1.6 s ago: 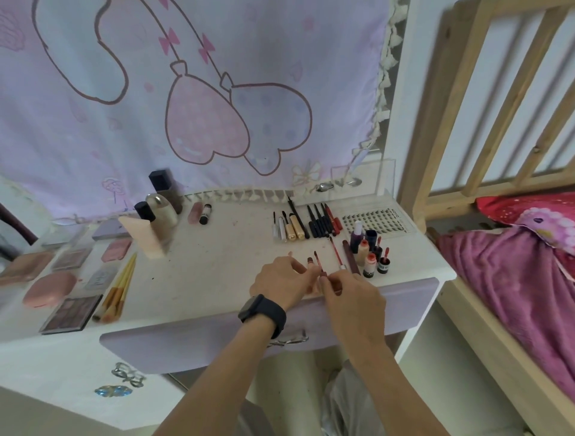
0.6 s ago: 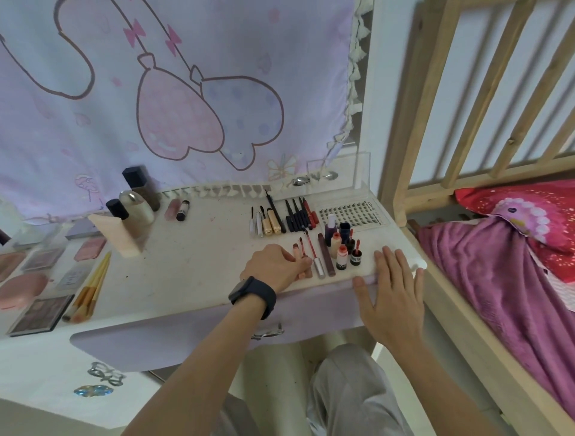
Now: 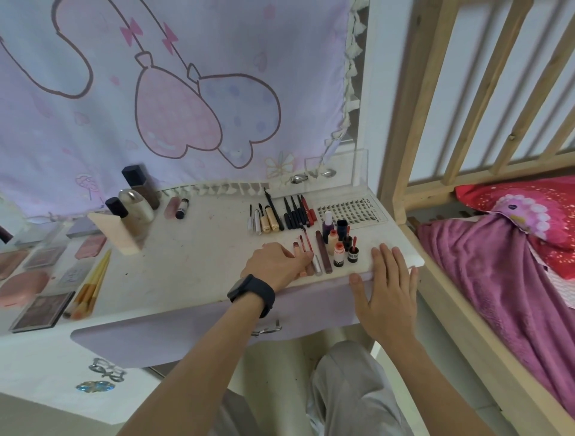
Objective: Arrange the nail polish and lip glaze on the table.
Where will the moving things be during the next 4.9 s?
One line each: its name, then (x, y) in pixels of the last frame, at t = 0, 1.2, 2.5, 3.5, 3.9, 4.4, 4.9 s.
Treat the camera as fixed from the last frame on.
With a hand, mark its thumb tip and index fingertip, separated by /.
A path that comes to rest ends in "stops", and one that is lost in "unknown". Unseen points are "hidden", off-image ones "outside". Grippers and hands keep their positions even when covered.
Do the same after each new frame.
black and white lip glaze bottle: (181, 212) (181, 212) (220, 249) (215, 251) (213, 251) (211, 252) (208, 250)
black and white lip glaze applicator cap: (184, 203) (184, 203) (243, 247) (240, 244) (239, 247) (235, 248) (234, 248)
left hand: (310, 248)/(298, 272) (193, 220)/(189, 204) (215, 244)/(222, 244) (216, 247)/(218, 243) (212, 248)/(218, 244) stops
right hand: (358, 272)/(380, 250) (205, 276)/(204, 262) (229, 235)/(231, 259) (230, 245)/(226, 229) (236, 253)/(228, 234) (230, 237)/(229, 233) (229, 240)/(227, 246)

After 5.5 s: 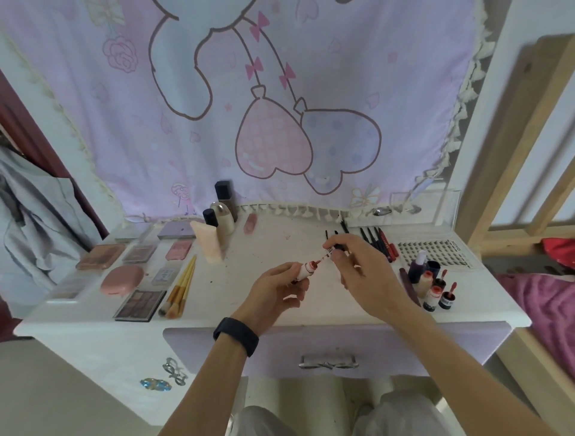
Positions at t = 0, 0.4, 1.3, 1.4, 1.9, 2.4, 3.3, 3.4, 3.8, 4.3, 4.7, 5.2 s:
black and white lip glaze bottle: (305, 271) (325, 249) (454, 223) (457, 231) (459, 263) (456, 268) stops
black and white lip glaze applicator cap: (337, 249) (373, 242) (491, 257) (489, 261) (469, 270) stops
pink lip glaze bottle: (250, 226) (250, 226) (250, 226) (250, 226) (250, 226) (250, 226) (250, 226) (250, 226) (250, 226) (250, 226) (261, 235) (277, 250)
pink lip glaze applicator cap: (252, 218) (252, 218) (252, 218) (252, 218) (252, 218) (252, 218) (252, 218) (252, 218) (252, 218) (252, 218) (262, 227) (277, 241)
left hand: (303, 268)/(312, 275) (328, 250)/(333, 252) (461, 225)/(451, 219) (461, 237)/(453, 229) (464, 273)/(454, 258) (460, 272)/(448, 260) (402, 207)/(400, 203) (366, 222)/(364, 216) (278, 271)/(278, 260) (277, 241)/(273, 226) (261, 231)/(255, 226) (280, 245)/(266, 225)
right hand: (335, 251)/(324, 248) (371, 249)/(361, 234) (490, 261)/(493, 256) (487, 262)/(490, 258) (469, 270)/(470, 265) (465, 271)/(468, 266) (469, 263)/(463, 251) (435, 260)/(426, 250) (306, 289)/(298, 274) (293, 301)/(291, 289) (292, 301)/(291, 288) (292, 294)/(294, 274)

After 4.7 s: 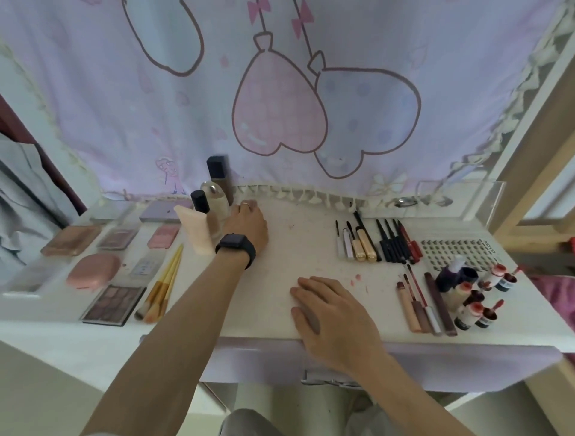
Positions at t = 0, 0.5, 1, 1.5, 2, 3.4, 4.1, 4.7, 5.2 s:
pink lip glaze bottle: (260, 223) (278, 243) (306, 273) (315, 289) (316, 282) (308, 276) stops
pink lip glaze applicator cap: (262, 213) (279, 232) (325, 273) (327, 288) (333, 281) (330, 274) stops
left hand: (260, 218)/(253, 211) (283, 239)/(267, 214) (307, 272)/(305, 262) (304, 272)/(308, 305) (318, 271)/(322, 278) (304, 269)/(309, 271) (301, 269)/(307, 270) (300, 269)/(306, 270) (299, 269)/(308, 274)
right hand: (296, 309)/(294, 292) (296, 302)/(299, 276) (318, 281)/(321, 264) (332, 273)/(328, 296) (336, 270)/(325, 280) (326, 276)/(326, 264) (329, 275)/(328, 269) (332, 269)/(327, 269) (333, 273)/(324, 268)

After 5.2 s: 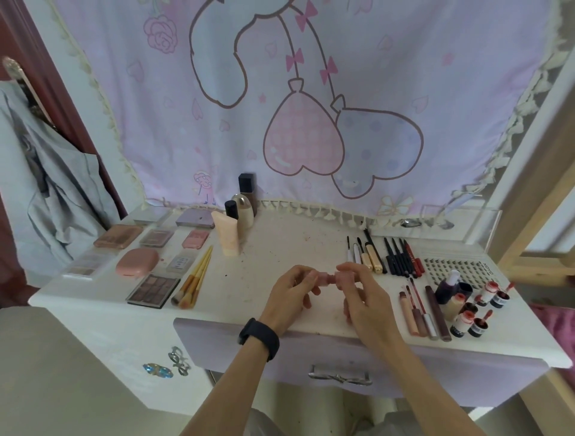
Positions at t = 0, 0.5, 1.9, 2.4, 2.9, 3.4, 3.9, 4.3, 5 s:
pink lip glaze bottle: (319, 279) (323, 254) (420, 254) (527, 280) (505, 296) (498, 305) stops
pink lip glaze applicator cap: (342, 279) (346, 246) (564, 307) outside (529, 315) (519, 315) (519, 316) (512, 314) (513, 313)
left hand: (314, 271)/(321, 277) (313, 242)/(325, 266) (451, 270)/(437, 261) (563, 305)/(544, 289) (524, 308)/(506, 297) (507, 302)/(492, 294) (513, 305)/(495, 296) (515, 305)/(493, 297) (509, 304)/(490, 297)
right hand: (343, 275)/(335, 271) (347, 237)/(343, 253) outside/(546, 298) outside (528, 318)/(524, 311) (524, 314)/(515, 301) (523, 313)/(517, 303) (518, 312)/(511, 302) (517, 313)/(510, 302)

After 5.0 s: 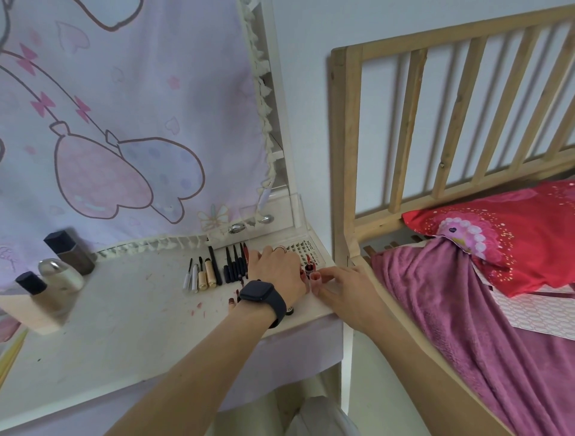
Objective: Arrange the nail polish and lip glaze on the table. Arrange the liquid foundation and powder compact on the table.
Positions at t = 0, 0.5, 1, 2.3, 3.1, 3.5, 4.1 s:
peach foundation squeeze tube: (30, 313) (30, 313) (30, 313) (25, 311) (119, 332) (113, 330) (108, 332)
small peach tube cap: (49, 329) (49, 329) (49, 329) (45, 330) (150, 319) (145, 316) (143, 315)
left hand: (305, 275)/(294, 275) (257, 240)/(260, 240) (124, 334)/(130, 316) (19, 304)/outside (113, 339)/(99, 313) (104, 324)/(103, 318) (85, 319)/(86, 326)
right hand: (314, 281)/(314, 271) (324, 284)/(321, 265) (180, 335)/(171, 324) (101, 352)/(107, 345) (134, 307)/(130, 315) (124, 305)/(126, 305) (121, 316)/(118, 312)

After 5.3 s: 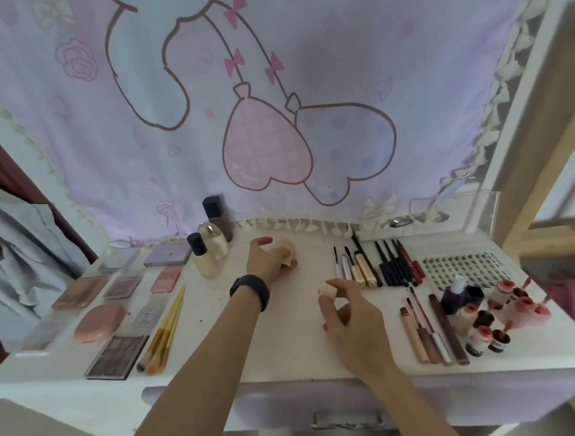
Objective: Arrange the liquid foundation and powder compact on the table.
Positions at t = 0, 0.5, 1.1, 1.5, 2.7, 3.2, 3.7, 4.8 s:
small peach tube cap: (328, 291) (328, 297) (320, 246) (307, 239) stops
beige foundation bottle with black cap: (203, 257) (203, 257) (203, 257) (203, 257) (203, 257) (203, 257) (202, 255) (301, 320)
left hand: (287, 254)/(275, 241) (296, 256)/(284, 245) (291, 259)/(287, 244) (284, 261)/(280, 245) (287, 262)/(284, 246) (226, 272)/(217, 260) (209, 259)/(199, 268) (304, 339)/(299, 298)
right hand: (322, 297)/(323, 286) (322, 300)/(324, 291) (315, 250)/(313, 236) (310, 239)/(312, 235) (325, 241)/(320, 229) (285, 338)/(285, 327) (285, 339)/(284, 324) (321, 292)/(335, 330)

